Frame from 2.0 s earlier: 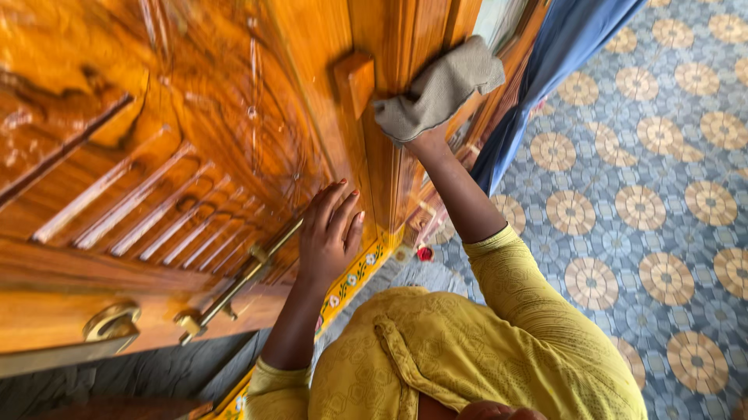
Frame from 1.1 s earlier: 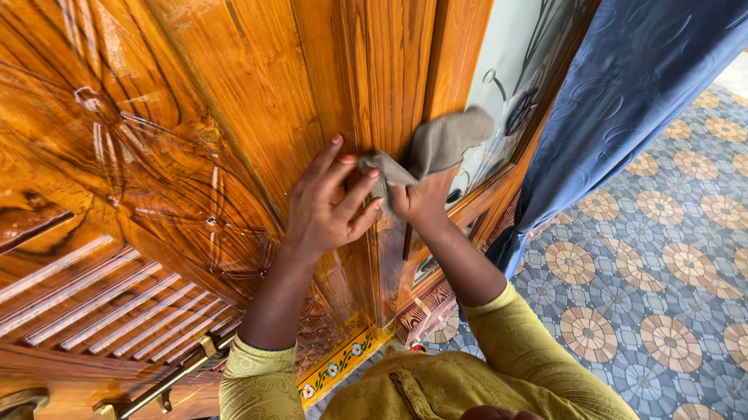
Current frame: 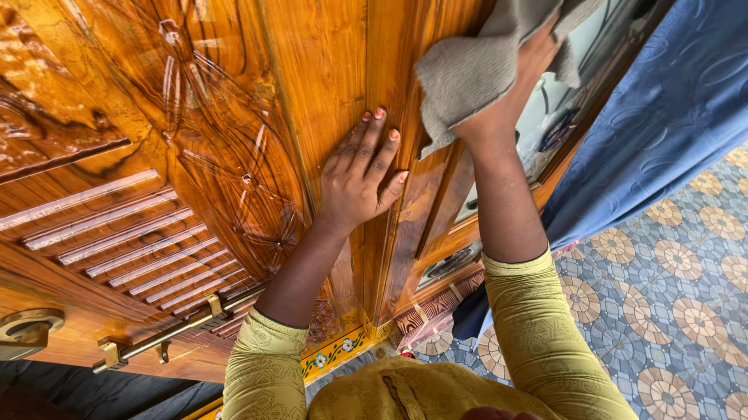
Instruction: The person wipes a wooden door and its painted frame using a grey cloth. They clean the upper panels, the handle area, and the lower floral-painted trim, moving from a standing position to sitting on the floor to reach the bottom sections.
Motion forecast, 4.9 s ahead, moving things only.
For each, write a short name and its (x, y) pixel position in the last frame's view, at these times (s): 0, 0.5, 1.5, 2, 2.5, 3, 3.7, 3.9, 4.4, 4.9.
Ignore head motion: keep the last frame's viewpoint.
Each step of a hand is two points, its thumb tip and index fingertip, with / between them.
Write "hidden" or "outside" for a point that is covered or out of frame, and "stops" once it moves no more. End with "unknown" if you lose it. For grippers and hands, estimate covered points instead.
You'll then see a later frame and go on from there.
grey cloth: (482, 64) (455, 131) (411, 207) (407, 241) (421, 275) (403, 288) (389, 279) (392, 301) (384, 281) (415, 239)
left hand: (408, 173)/(397, 130) (410, 190)/(390, 126) (379, 262)/(357, 223) (395, 311)/(364, 257) (391, 317)/(352, 261) (364, 314)/(353, 254) (344, 314)/(328, 271) (359, 308)/(339, 275) (355, 303)/(334, 269) (400, 309)/(365, 264)
right hand: (434, 80)/(493, 18) (421, 132)/(463, 97) (386, 215)/(400, 204) (379, 244)/(401, 212) (389, 290)/(393, 270) (378, 315)/(381, 292) (359, 285)/(352, 271) (365, 310)/(357, 296) (370, 292)/(374, 272) (388, 260)/(423, 215)

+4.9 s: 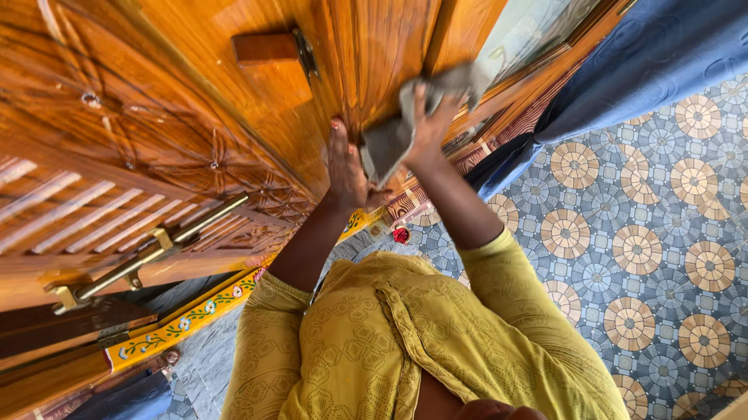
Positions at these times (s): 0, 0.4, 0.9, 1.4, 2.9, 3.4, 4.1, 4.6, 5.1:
grey cloth: (411, 117) (407, 169) (445, 142) (433, 147) (400, 188) (452, 136) (497, 98) (394, 194) (386, 171)
left hand: (389, 196)/(353, 145) (396, 183)/(372, 143) (388, 179)/(366, 145) (395, 177)/(376, 152) (405, 176)/(408, 154) (406, 182)/(408, 156) (400, 185)/(401, 160) (401, 181)/(405, 164) (403, 235)/(390, 213)
right hand: (377, 140)/(425, 87) (377, 181)/(380, 156) (443, 133)/(453, 119) (404, 143)/(424, 123) (363, 194)/(364, 173) (440, 134)/(444, 120) (504, 85)/(491, 76) (366, 203)/(376, 176) (357, 201)/(355, 178)

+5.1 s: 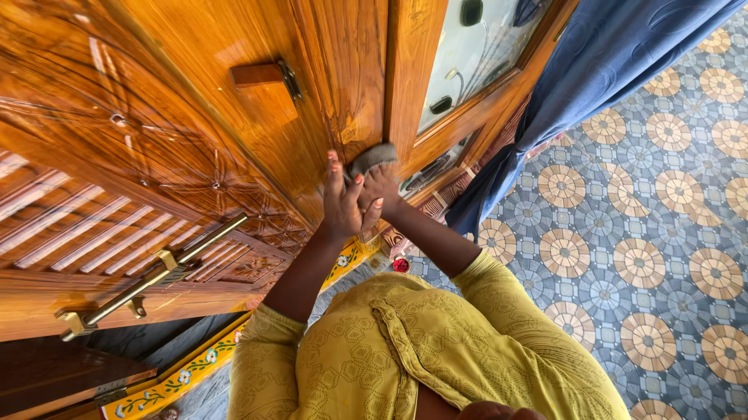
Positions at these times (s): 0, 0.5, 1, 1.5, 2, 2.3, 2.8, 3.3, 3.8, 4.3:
grey cloth: (374, 160) (320, 66) (362, 150) (363, 226) (397, 203) (407, 161) (415, 102) (397, 189) (373, 87) (402, 150)
left hand: (377, 200)/(359, 174) (361, 206)/(333, 180) (357, 215)/(331, 185) (362, 190)/(360, 168) (364, 196)/(361, 171) (374, 207)/(368, 186) (376, 218)/(359, 198) (370, 215)/(343, 190) (370, 217)/(341, 186) (362, 215)/(336, 174)
right hand: (349, 188)/(346, 167) (328, 48)/outside (325, 179)/(325, 157) (351, 233)/(345, 226) (384, 215)/(382, 200) (379, 176)/(412, 142) (378, 128)/(443, 72) (366, 202)/(384, 173) (345, 128)/(408, 45) (379, 144)/(410, 118)

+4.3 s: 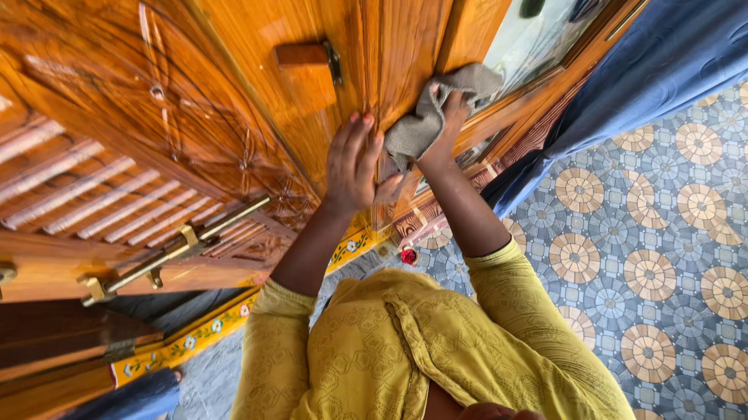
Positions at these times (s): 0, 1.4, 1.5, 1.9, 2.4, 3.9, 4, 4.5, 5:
grey cloth: (430, 113) (467, 151) (457, 159) (393, 180) (386, 177) hidden (440, 117) (416, 134) (372, 218)
left hand: (398, 178)/(376, 135) (381, 192)/(388, 178) (381, 193)/(385, 180) (347, 190)/(349, 174) (333, 196)/(338, 174) (306, 287)/(300, 272) (309, 303)/(302, 289) (361, 382)/(345, 372) (380, 401)/(363, 397)
right hand: (406, 107)/(440, 79) (449, 146)/(468, 134) (440, 153)/(456, 141) (368, 183)/(370, 169) (370, 169)/(371, 160) unknown

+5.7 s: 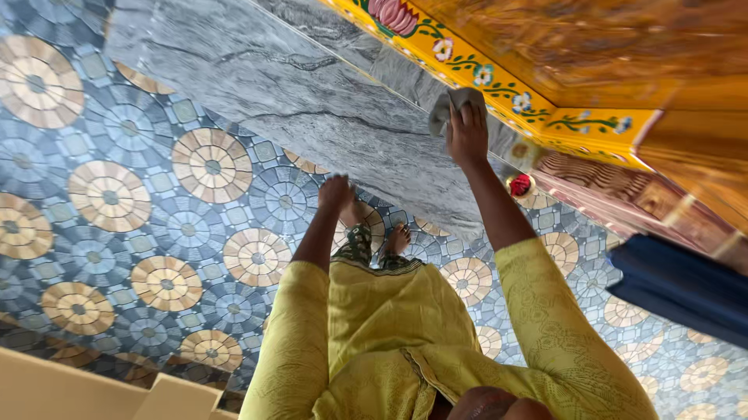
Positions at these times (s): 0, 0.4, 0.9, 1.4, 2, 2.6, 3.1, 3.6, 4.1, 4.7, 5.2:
grey cloth: (453, 107) (406, 3) (406, 44) (399, 64) (363, 18) outside outside (384, 22) outside outside outside
left hand: (356, 186)/(347, 181) (355, 94)/(341, 74) (383, 43)/(371, 5) (379, 56)/(370, 19) (347, 27)/(340, 10) outside outside (404, 47)/(377, 17) outside outside (343, 4)/outside
right hand: (449, 123)/(453, 102) (408, 34)/(401, 8) (402, 67)/(399, 49) (396, 81)/(394, 61) (352, 39)/(346, 17) outside outside (386, 32)/(389, 9) outside outside outside

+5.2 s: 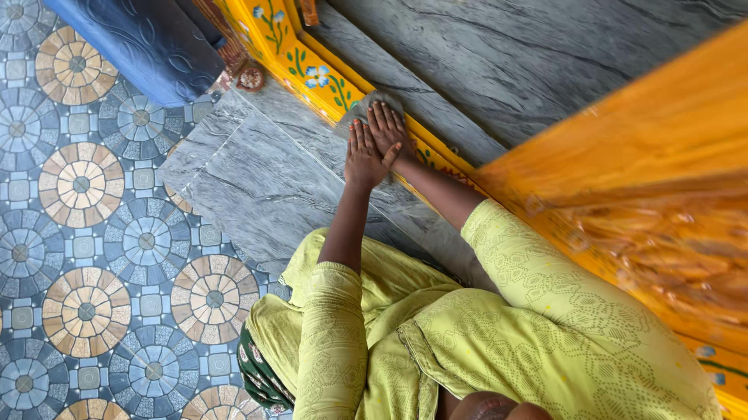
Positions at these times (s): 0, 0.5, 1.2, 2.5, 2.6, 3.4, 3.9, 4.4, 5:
grey cloth: (368, 119) (441, 181) (516, 238) (460, 185) (441, 176) (560, 287) (597, 320) (504, 227) (398, 154)
left hand: (400, 147)/(362, 124) (464, 230)/(445, 190) (479, 257)/(478, 225) (453, 221)/(447, 202) (448, 218)/(444, 199) (494, 241)/(496, 220) (493, 232)/(489, 215) (476, 217)/(468, 201) (434, 206)/(412, 188)
right hand: (363, 129)/(369, 101) (447, 206)/(448, 176) (511, 267)/(512, 234) (459, 212)/(457, 183) (446, 196)/(443, 170) (550, 302)/(575, 276) (580, 326)/(621, 309) (490, 239)/(492, 215) (400, 174)/(390, 145)

